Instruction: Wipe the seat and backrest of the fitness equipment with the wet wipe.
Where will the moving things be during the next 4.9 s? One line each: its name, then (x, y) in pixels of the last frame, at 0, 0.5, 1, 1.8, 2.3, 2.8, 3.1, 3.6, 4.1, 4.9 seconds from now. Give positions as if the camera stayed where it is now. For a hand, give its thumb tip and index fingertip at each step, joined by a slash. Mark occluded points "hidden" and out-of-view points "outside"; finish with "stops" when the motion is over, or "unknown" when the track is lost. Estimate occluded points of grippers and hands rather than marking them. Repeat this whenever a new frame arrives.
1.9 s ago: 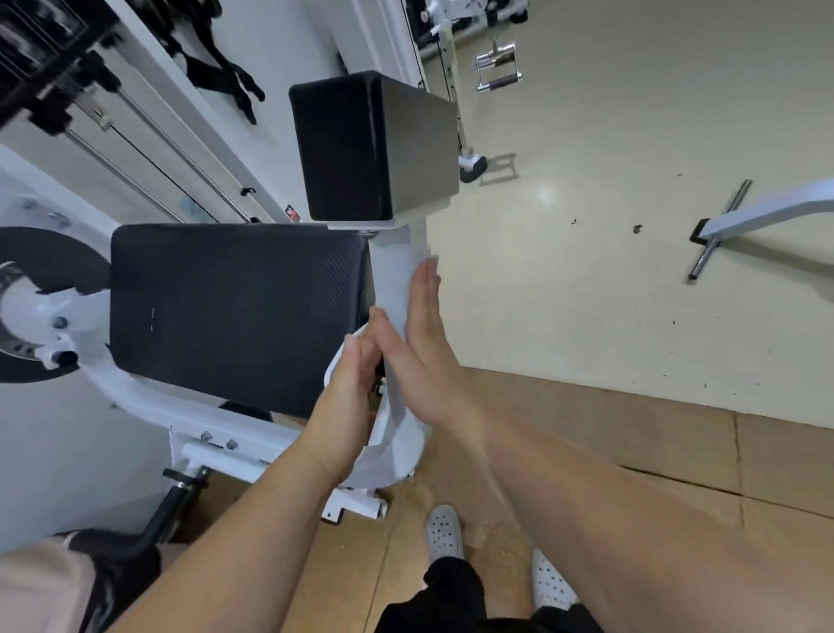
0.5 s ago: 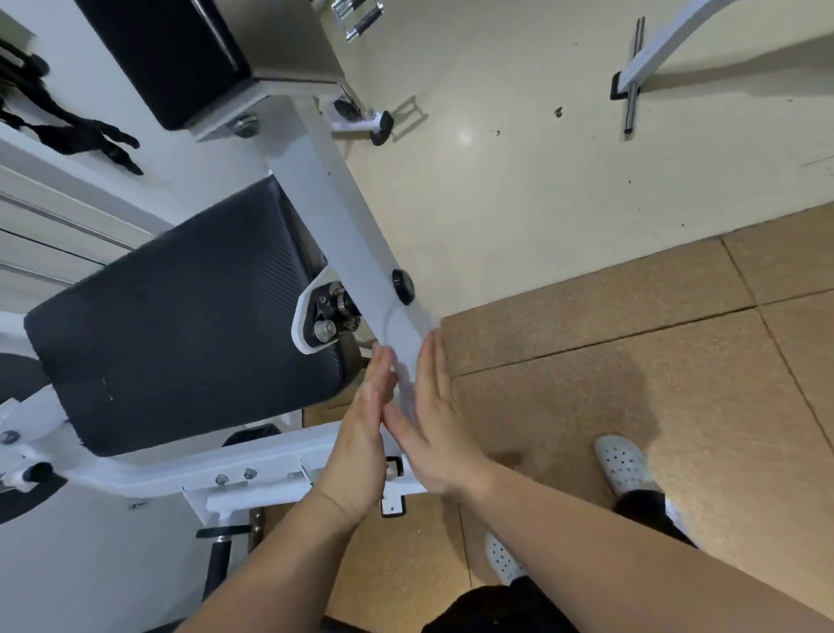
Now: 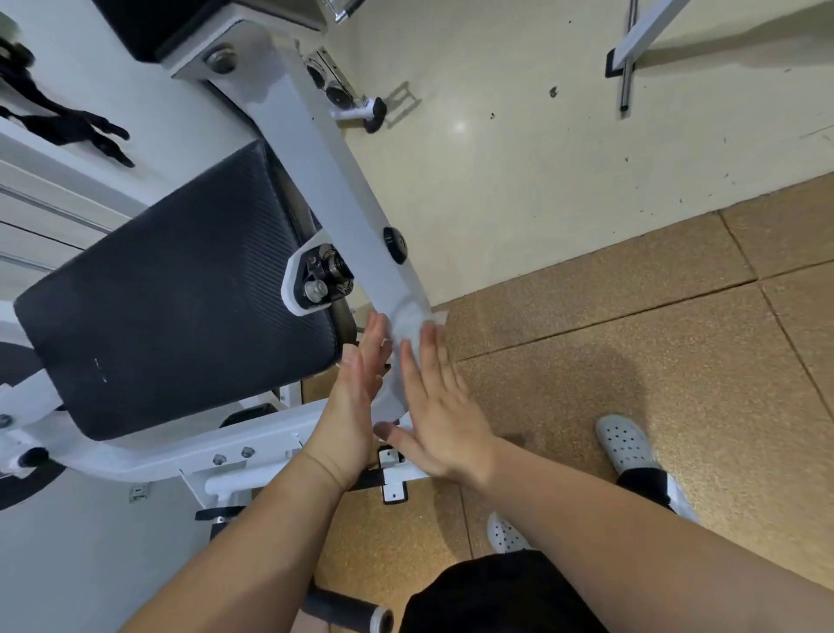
white wet wipe: (420, 325) (392, 302) (388, 310) (386, 349) (377, 377) (350, 395) (387, 369) (364, 386) (282, 412) (367, 404)
left hand: (354, 340)/(385, 318) (368, 392)/(379, 377) (375, 446)/(345, 402) (358, 458)/(347, 402) (352, 456)/(347, 404) (295, 460)/(297, 413) (282, 471)/(293, 416) (273, 465)/(295, 418) (244, 493)/(240, 437) (252, 482)/(250, 426)
right hand: (377, 417)/(409, 338) (416, 391)/(379, 320) (419, 398)/(384, 331) (398, 426)/(385, 351) (368, 463)/(363, 387) (323, 478)/(343, 403) (367, 440)/(393, 372) (340, 449)/(364, 386) (256, 490)/(277, 418) (330, 456)/(373, 404)

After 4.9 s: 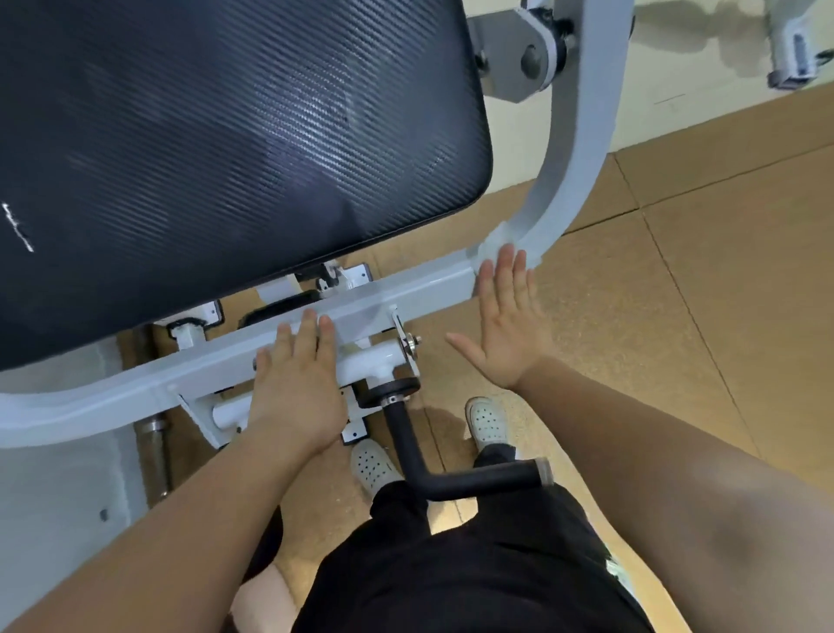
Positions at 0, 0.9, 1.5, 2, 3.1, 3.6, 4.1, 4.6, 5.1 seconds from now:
white wet wipe: (496, 257) (282, 313) (313, 307) (339, 329) (202, 362) (164, 361) (223, 332) (176, 357) hidden
left hand: (332, 380)/(318, 309) (238, 417)/(206, 358) (212, 426)/(208, 357) (213, 424)/(211, 356) (175, 443)/(147, 376) (136, 449)/(122, 378) (125, 455)/(101, 389) (90, 472)/(60, 406) (25, 489)/outside
right hand: (448, 325)/(491, 262) (254, 403)/(269, 319) (234, 350)/(317, 310) (244, 341)/(341, 311) (225, 458)/(197, 383) (167, 455)/(162, 374) (188, 424)/(226, 331) (184, 458)/(183, 373) (112, 501)/(82, 434)

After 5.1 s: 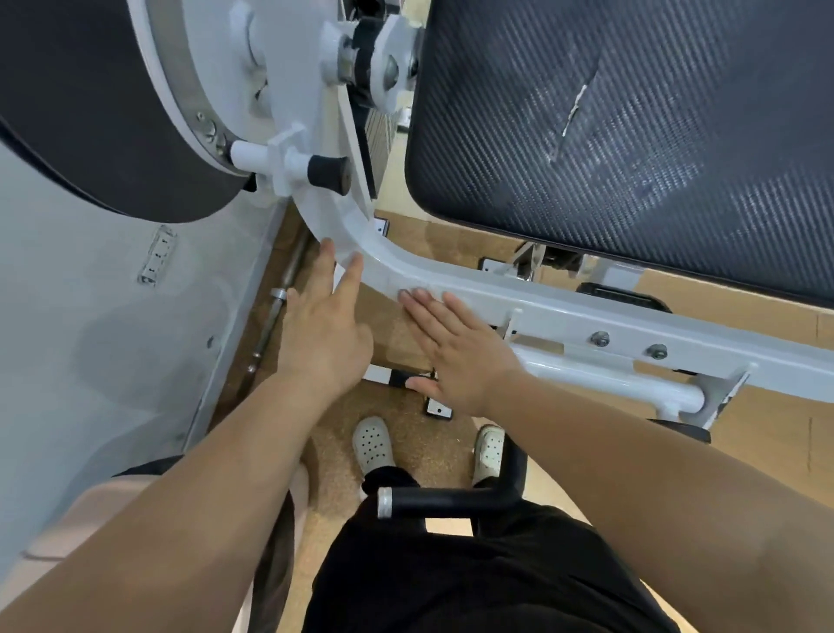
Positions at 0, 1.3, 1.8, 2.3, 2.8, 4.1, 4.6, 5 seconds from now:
white wet wipe: hidden (357, 196) (340, 223) (377, 287) (381, 285) (277, 93) (278, 19) (295, 49)
left hand: (356, 319)/(351, 250) (294, 275)/(314, 201) (288, 260)/(309, 196) (300, 287)/(302, 201) (292, 294)/(299, 209) (215, 216)/(235, 163) (185, 153)/(183, 23) (162, 139)/(173, 24)
right hand: (405, 374)/(410, 300) (326, 273)/(344, 192) (353, 303)/(334, 246) (411, 349)/(379, 296) (408, 349)/(388, 289) (318, 159)/(292, 95) (205, 147)/(263, 40) (235, 200)/(267, 83)

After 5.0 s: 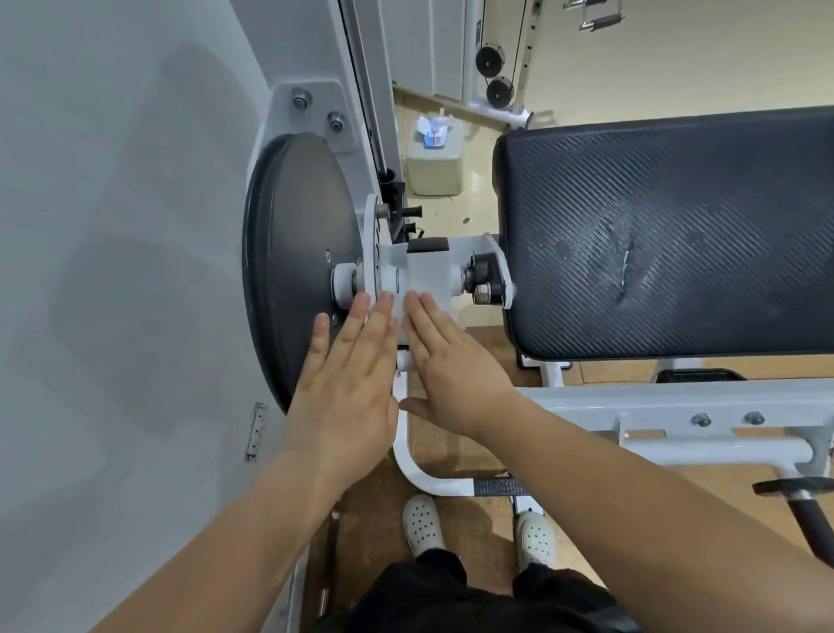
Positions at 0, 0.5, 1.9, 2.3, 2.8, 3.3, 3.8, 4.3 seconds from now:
white wet wipe: (425, 282) (398, 277) (399, 235) (393, 256) (343, 263) (375, 296) (364, 313) hidden
left hand: (381, 380)/(383, 309) (323, 356)/(327, 275) (338, 308)/(342, 280) (340, 310)/(339, 322) (282, 320)/(306, 294) (291, 331)/(273, 285) (344, 365)/(340, 328) (459, 409)/(447, 345)
right hand: (398, 393)/(409, 308) (377, 333)/(389, 273) (340, 281)/(380, 239) (355, 379)/(392, 273) (371, 367)/(364, 278) (390, 413)/(389, 342) (380, 383)/(362, 328) (472, 382)/(477, 337)

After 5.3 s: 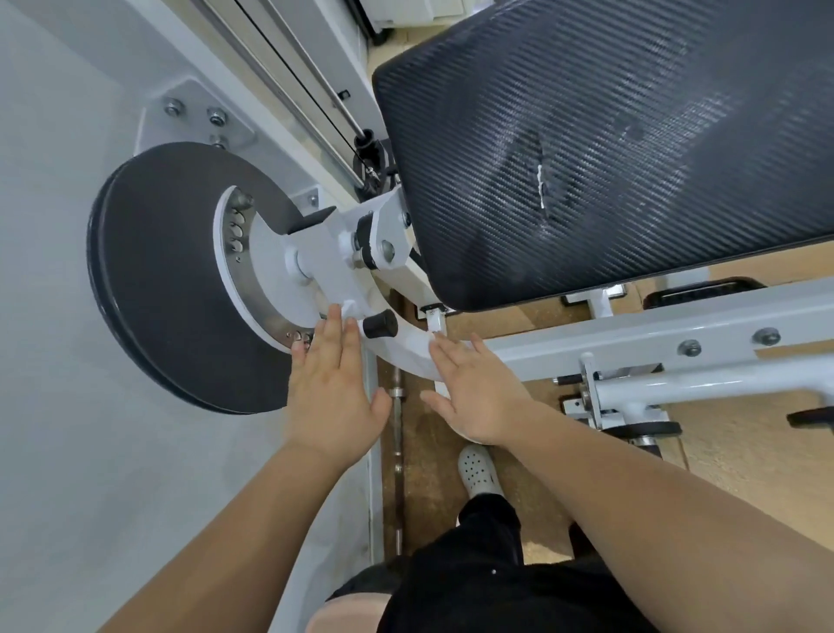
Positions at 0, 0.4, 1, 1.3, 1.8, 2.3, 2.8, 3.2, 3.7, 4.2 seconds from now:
white wet wipe: hidden (427, 306) (198, 271) (156, 229) (65, 253) (133, 199) (98, 155) (104, 181) (86, 150) (100, 142)
left hand: (385, 378)/(349, 313) (385, 371)/(358, 321) (173, 238)/(189, 226) (103, 190)/(105, 183) (39, 240)/(30, 250) (137, 195)/(127, 202) (70, 170)/(135, 140) (75, 211)/(145, 173) (45, 165)/(129, 131) (72, 151)/(131, 121)
right hand: (427, 387)/(431, 337) (471, 357)/(438, 300) (194, 276)/(179, 211) (155, 209)/(162, 191) (73, 198)/(78, 204) (118, 214)/(122, 175) (110, 196)/(112, 136) (117, 192)/(132, 142) (123, 182)/(123, 127) (125, 179)/(127, 134)

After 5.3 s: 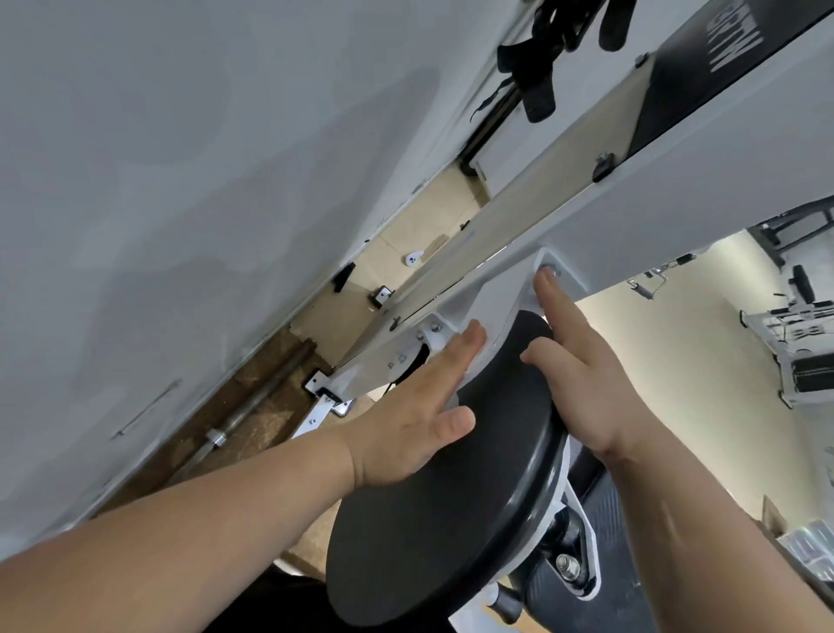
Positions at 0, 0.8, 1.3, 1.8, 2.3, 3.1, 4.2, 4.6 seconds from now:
white wet wipe: hidden hidden (435, 421) (487, 433) (681, 581) outside (648, 531) (672, 467)
left hand: (481, 403)/(475, 330) (489, 373)/(486, 317) (436, 447)/(440, 387) (470, 464)/(504, 398) outside/(694, 574) outside (584, 593)/(604, 535) (576, 588)/(607, 533)
right hand: (532, 347)/(531, 264) (536, 338)/(530, 274) (536, 390)/(549, 318) (559, 484)/(571, 391) (691, 593)/(643, 597) outside (613, 587)/(635, 521) (641, 498)/(672, 437)

